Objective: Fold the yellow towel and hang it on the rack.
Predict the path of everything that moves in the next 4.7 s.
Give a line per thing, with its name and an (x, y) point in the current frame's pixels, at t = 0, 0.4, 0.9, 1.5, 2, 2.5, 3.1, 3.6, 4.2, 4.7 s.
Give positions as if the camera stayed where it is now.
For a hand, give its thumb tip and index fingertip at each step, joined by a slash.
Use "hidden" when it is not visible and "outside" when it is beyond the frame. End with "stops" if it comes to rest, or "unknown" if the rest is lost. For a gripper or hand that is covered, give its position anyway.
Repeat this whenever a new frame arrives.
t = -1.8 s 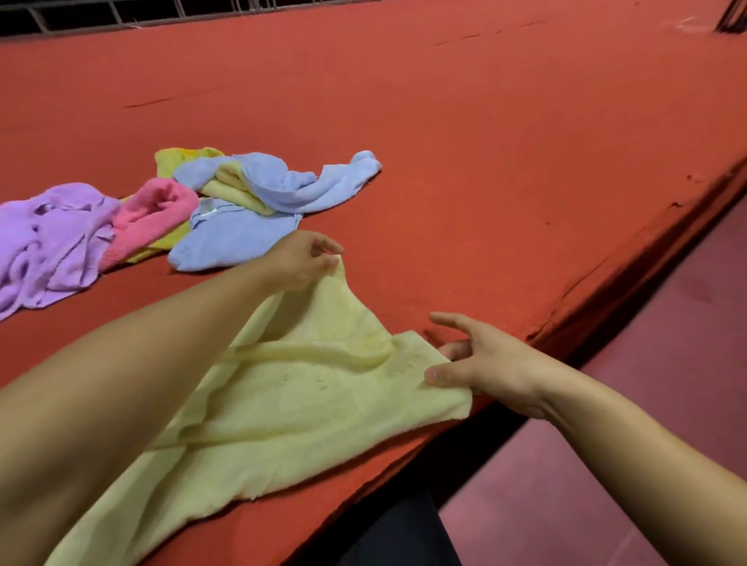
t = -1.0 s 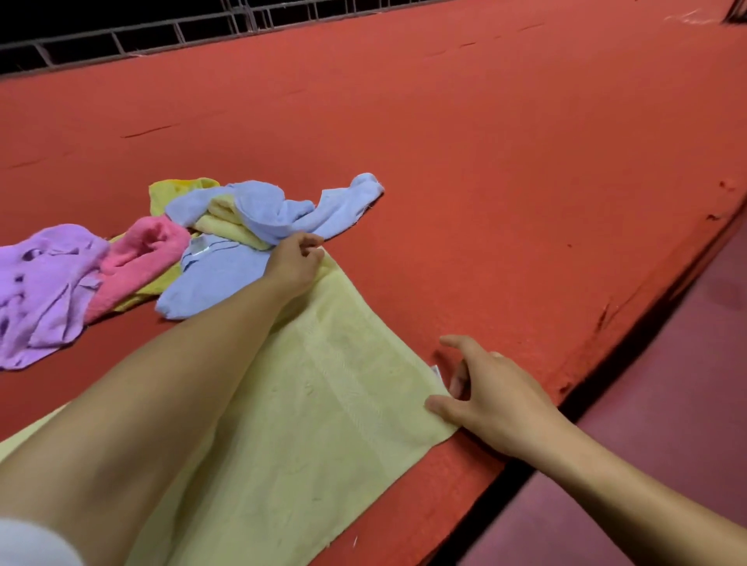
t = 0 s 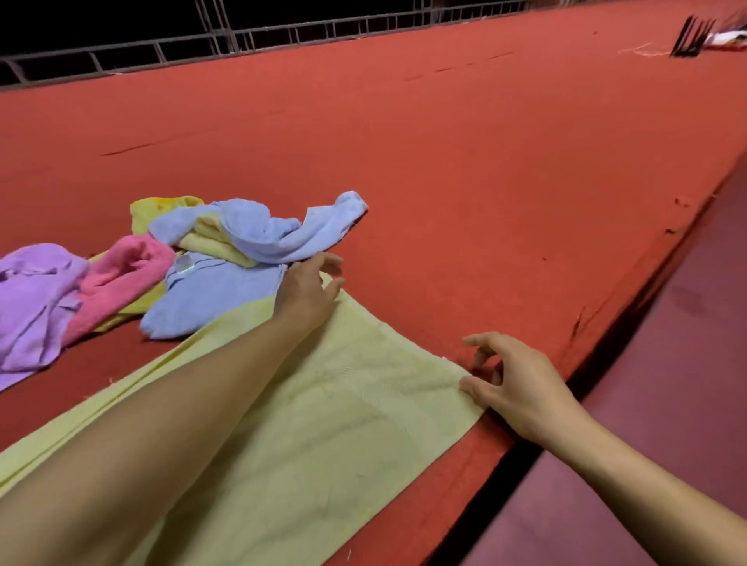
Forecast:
pale yellow towel: (303, 438) outside outside outside outside outside outside outside outside outside
left hand: (343, 279)/(343, 265) (277, 425)/(277, 402) outside outside outside outside outside unknown
right hand: (460, 381)/(459, 339) (343, 460)/(327, 434) (68, 522)/(53, 505) (21, 460)/(9, 441) (17, 457)/(23, 434) outside outside outside outside outside

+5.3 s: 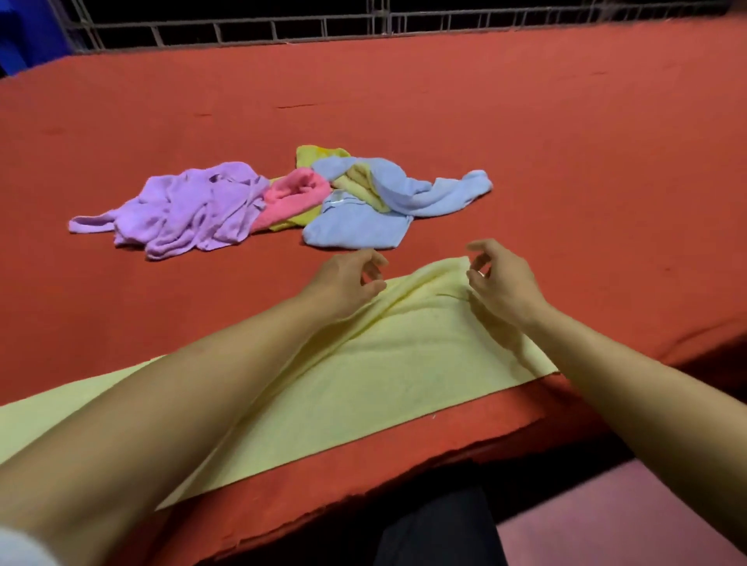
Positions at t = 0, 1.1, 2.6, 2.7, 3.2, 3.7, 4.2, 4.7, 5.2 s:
pale yellow towel: (338, 379) (379, 377) (419, 383) (422, 375) (420, 367) (424, 371) (264, 376) (280, 395) (283, 403)
left hand: (382, 285)/(384, 268) (464, 290)/(460, 255) (520, 311)/(521, 296) (513, 295)/(514, 280) (508, 278)/(507, 264) (518, 289)/(511, 266) (387, 354)/(387, 330) (234, 460)/(237, 425) (225, 466)/(227, 433)
right hand: (471, 272)/(466, 246) (476, 268)/(476, 231) (553, 339)/(568, 307) (544, 348)/(561, 311) (553, 348)/(568, 303) (562, 353)/(566, 309) (417, 356)/(407, 329) (336, 411)/(323, 383) (352, 419)/(328, 385)

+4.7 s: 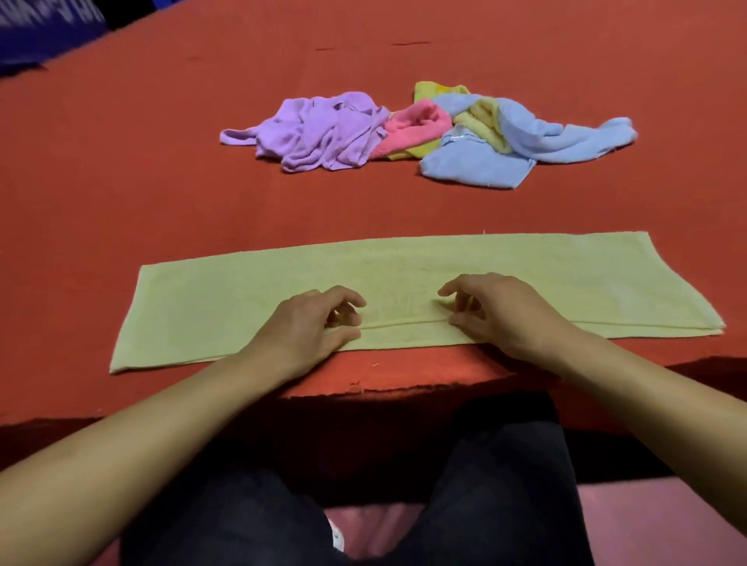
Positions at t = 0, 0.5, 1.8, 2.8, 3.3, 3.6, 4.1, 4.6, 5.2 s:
pale yellow towel: (403, 289) (409, 293) (406, 295) (428, 284) (439, 276) (505, 313) (522, 307) (522, 300) (418, 302)
left hand: (358, 333)/(363, 306) (353, 333)/(362, 306) (317, 339)/(317, 317) (563, 305)/(573, 285) (598, 297)/(601, 285) (629, 240)/(634, 230) (659, 232)/(654, 216) (662, 238)/(655, 214) (454, 245)/(464, 235)
right hand: (448, 316)/(439, 290) (466, 322)/(448, 288) (483, 335)/(466, 298) (656, 317)/(642, 285) (694, 311)/(688, 275) (703, 303)/(724, 277) (699, 307)/(720, 273) (704, 297)/(727, 263) (530, 276)/(528, 255)

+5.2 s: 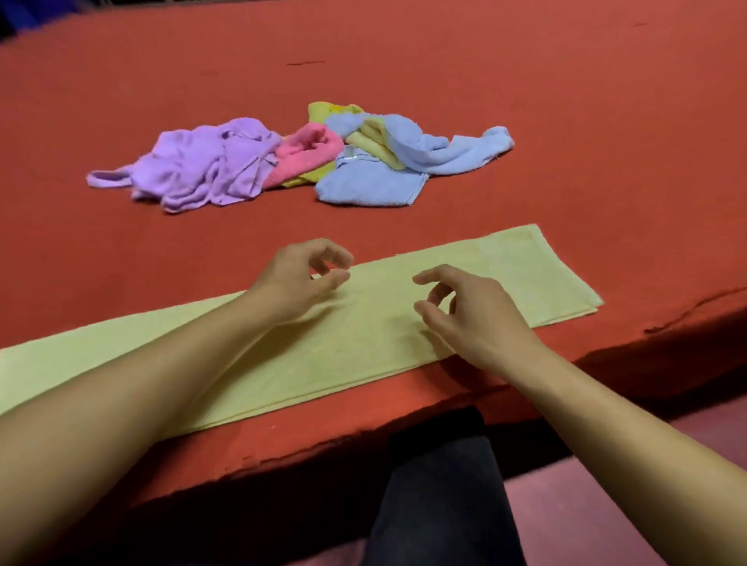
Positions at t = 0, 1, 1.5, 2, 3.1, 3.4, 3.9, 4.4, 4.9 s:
pale yellow towel: (315, 344) (212, 367) (187, 378) (209, 378) (328, 350) (328, 350) (410, 330) (431, 331) (382, 325)
left hand: (345, 278)/(351, 267) (17, 344)/(23, 334) outside outside (147, 364)/(148, 338) (367, 287)/(373, 274) (461, 280)/(450, 253) (456, 275)/(463, 247) (480, 331)/(488, 308)
right hand: (418, 302)/(414, 280) (128, 317)/(128, 297) (108, 342)/(82, 308) (92, 437)/(47, 395) (222, 378)/(195, 346) (438, 271)/(425, 241) (524, 227)/(503, 200) (568, 231)/(545, 195) (597, 295)/(569, 259)

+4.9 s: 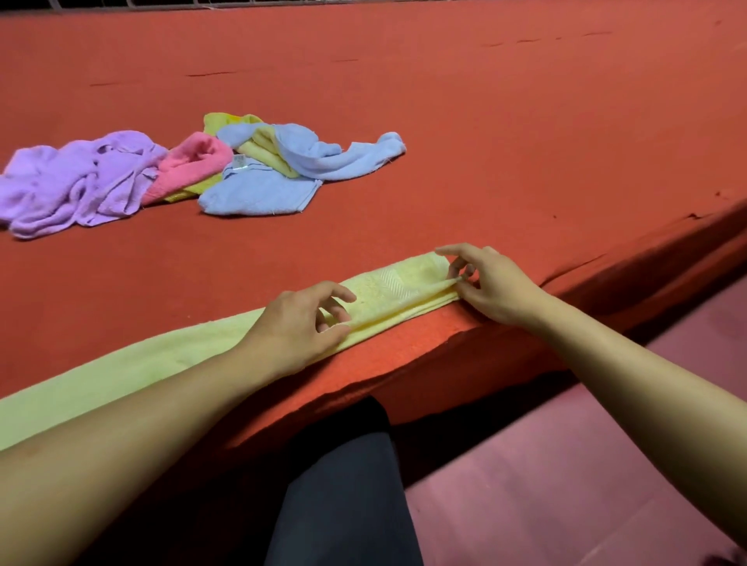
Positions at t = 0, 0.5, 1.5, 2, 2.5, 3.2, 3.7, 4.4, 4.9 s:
pale yellow towel: (228, 336) (223, 342) (129, 398) (83, 419) (19, 445) (19, 445) (19, 445) (175, 369) (182, 364)
left hand: (351, 330)/(355, 306) (354, 329)/(357, 304) (110, 403)/(118, 373) (98, 426)/(103, 401) (67, 429)/(72, 368) outside (155, 365)/(177, 322) (307, 338)/(315, 318) (322, 305)/(329, 296)
right hand: (464, 282)/(436, 252) (451, 286)/(438, 263) (247, 354)/(226, 330) (240, 374)/(224, 343) (145, 403)/(144, 354) (70, 443)/(75, 381) (198, 368)/(201, 312) (436, 294)/(420, 273) (443, 269)/(432, 253)

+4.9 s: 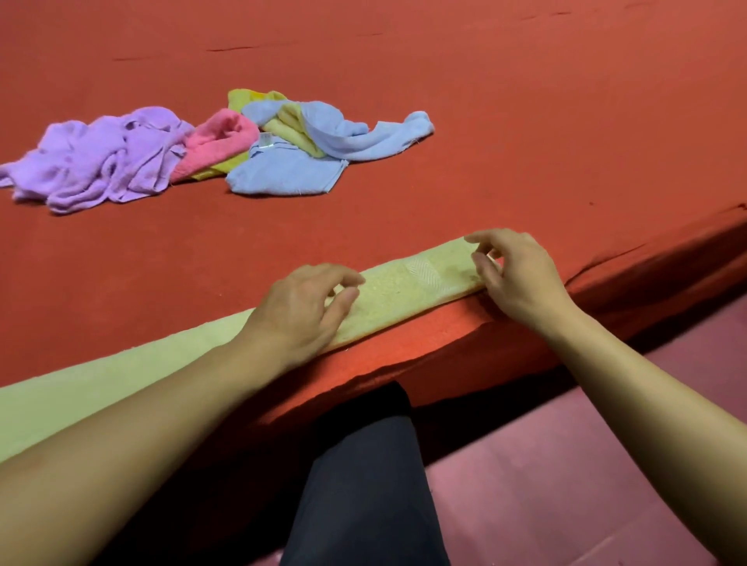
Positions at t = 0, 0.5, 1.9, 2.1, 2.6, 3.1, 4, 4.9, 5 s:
pale yellow towel: (222, 341) (221, 336) (372, 316) (367, 314) (317, 325) (199, 357) outside (1, 426) (1, 426)
left hand: (355, 287)/(361, 279) (351, 332)/(356, 287) (459, 251)/(432, 208) (425, 247)/(418, 206) (351, 242)/(345, 200) (194, 271)/(168, 223) outside outside outside
right hand: (476, 254)/(465, 238) (407, 282)/(401, 249) (448, 238)/(468, 190) (426, 220)/(448, 169) (398, 207)/(369, 184) (188, 220)/(167, 193) outside (53, 415)/(64, 357) (48, 414)/(63, 354)

